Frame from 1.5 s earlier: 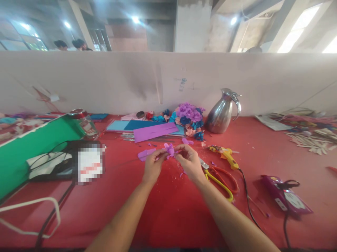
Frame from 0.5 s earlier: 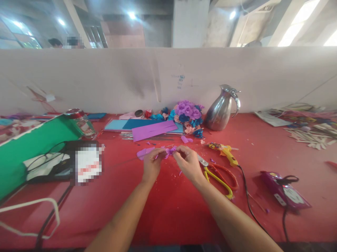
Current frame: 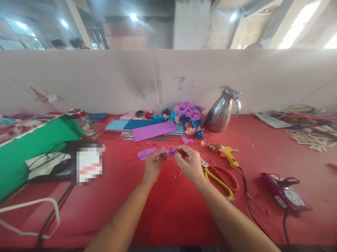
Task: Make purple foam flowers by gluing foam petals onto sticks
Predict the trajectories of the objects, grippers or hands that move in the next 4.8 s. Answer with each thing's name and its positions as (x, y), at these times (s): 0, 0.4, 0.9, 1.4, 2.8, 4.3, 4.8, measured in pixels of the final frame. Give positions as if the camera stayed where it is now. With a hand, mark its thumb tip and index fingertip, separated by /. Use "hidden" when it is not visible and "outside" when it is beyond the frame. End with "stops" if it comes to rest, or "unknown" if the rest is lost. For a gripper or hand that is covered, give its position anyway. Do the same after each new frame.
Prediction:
purple foam flower on a stick: (170, 151) (170, 152) (170, 151) (169, 151) (168, 150) (163, 147) (153, 144)
left hand: (169, 154)/(171, 154) (170, 155)/(171, 156) (171, 156)/(172, 156) (172, 157)/(172, 158) (169, 153)/(169, 156) (165, 151)/(165, 153) (153, 146)/(152, 145)
right hand: (176, 153)/(172, 153) (178, 153)/(174, 153) (178, 152)/(172, 152) (176, 152)/(171, 153) (172, 153)/(172, 158) (178, 147)/(177, 150) (163, 167)/(160, 169)

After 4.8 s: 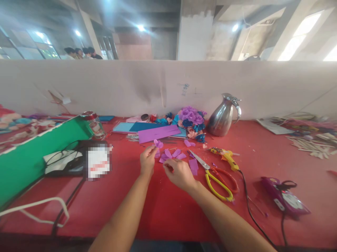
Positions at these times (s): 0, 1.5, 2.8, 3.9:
purple foam flower on a stick: (158, 144) (159, 145) (152, 148) (156, 146)
scissors with yellow and red handles: (214, 177) (214, 177) (212, 175) (197, 159)
left hand: (158, 146)/(157, 146) (164, 151)/(162, 147) (167, 151)/(160, 155) (171, 154)/(167, 156)
right hand: (167, 166)/(164, 168) (174, 150)/(172, 151) (219, 184)/(215, 168) (196, 151)/(194, 161)

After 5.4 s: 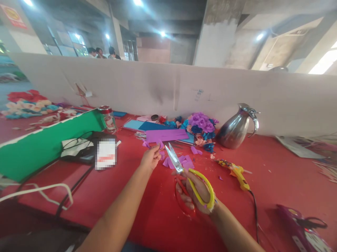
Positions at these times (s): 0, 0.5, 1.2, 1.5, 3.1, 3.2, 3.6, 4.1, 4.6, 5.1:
purple foam flower on a stick: (147, 144) (147, 144) (152, 142) (152, 142) (160, 144) (163, 147) (169, 150) (171, 150) (170, 148) (168, 146)
scissors with yellow and red handles: (187, 182) (186, 182) (186, 179) (186, 179) (196, 173) (199, 175) (211, 181) (216, 182) stops
purple foam petal: (161, 146) (162, 145) (164, 145) (165, 145) (168, 150) (170, 154) (171, 159) (176, 162) (177, 162) (176, 158)
left hand: (161, 145)/(160, 147) (163, 144)/(159, 148) (169, 147)/(162, 150) (167, 145)/(161, 151) (171, 154)/(165, 156) (172, 158)/(167, 158) (172, 163)/(170, 160) (178, 166)/(176, 162) (178, 162)/(175, 161) (180, 159)/(177, 158)
right hand: (182, 169)/(172, 173) (181, 169)/(172, 174) (182, 166)/(172, 171) (181, 167)/(172, 172) (189, 164)/(182, 169) unknown

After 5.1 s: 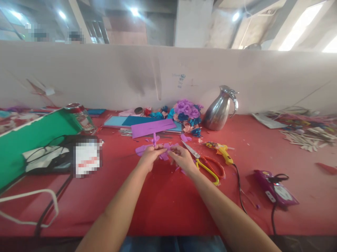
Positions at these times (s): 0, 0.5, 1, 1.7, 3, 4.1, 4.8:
purple foam flower on a stick: (155, 139) (158, 139) (163, 145) (166, 148) (168, 148) (165, 145) (164, 136)
yellow hot glue gun: (222, 150) (222, 150) (230, 142) (194, 164) (196, 163) (222, 148) (222, 148)
purple foam petal: (165, 149) (165, 148) (171, 161) (171, 164) (172, 163) (170, 150) (180, 140)
left hand: (169, 150)/(167, 149) (171, 150)/(168, 149) (171, 159)/(168, 159) (170, 163)/(169, 161) (170, 164)/(168, 163) (168, 155)/(169, 156) (166, 143)/(167, 145)
right hand: (170, 152)/(170, 151) (195, 149)/(194, 148) (220, 147)/(224, 144) (191, 173)/(191, 164) (195, 171)/(196, 165) unknown

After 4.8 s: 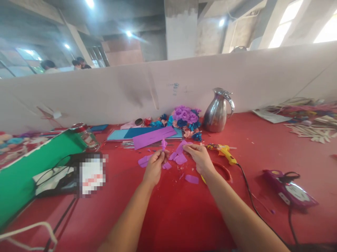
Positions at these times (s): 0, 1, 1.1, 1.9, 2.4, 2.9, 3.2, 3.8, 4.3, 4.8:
purple foam flower on a stick: (164, 146) (168, 149) (168, 149) (169, 148) (172, 149) stops
purple foam petal: (180, 148) (178, 150) (178, 150) (179, 150) (179, 149) (176, 150) stops
left hand: (166, 152)/(167, 154) (172, 154)/(169, 157) (172, 155)/(169, 158) (173, 155)/(170, 157) (175, 156)/(172, 157) stops
right hand: (182, 146)/(181, 147) (180, 147)/(177, 148) (180, 147)/(177, 149) (181, 146)/(178, 148) (180, 147)/(176, 148) (178, 148)/(175, 150) (178, 147)/(174, 150) (178, 149)/(173, 151) (176, 154)/(173, 151) (172, 158)/(171, 156)

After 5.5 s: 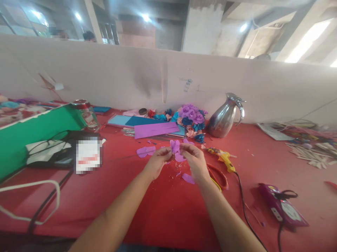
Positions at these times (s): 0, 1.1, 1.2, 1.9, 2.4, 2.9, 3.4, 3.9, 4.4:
right hand: (180, 149)/(178, 146) (171, 155)/(173, 155) (172, 155)/(173, 155) (172, 155)/(172, 156) (172, 154)/(172, 156) (183, 147)/(183, 148) (184, 145)/(183, 148) (174, 151)/(173, 150) (174, 151)/(174, 151)

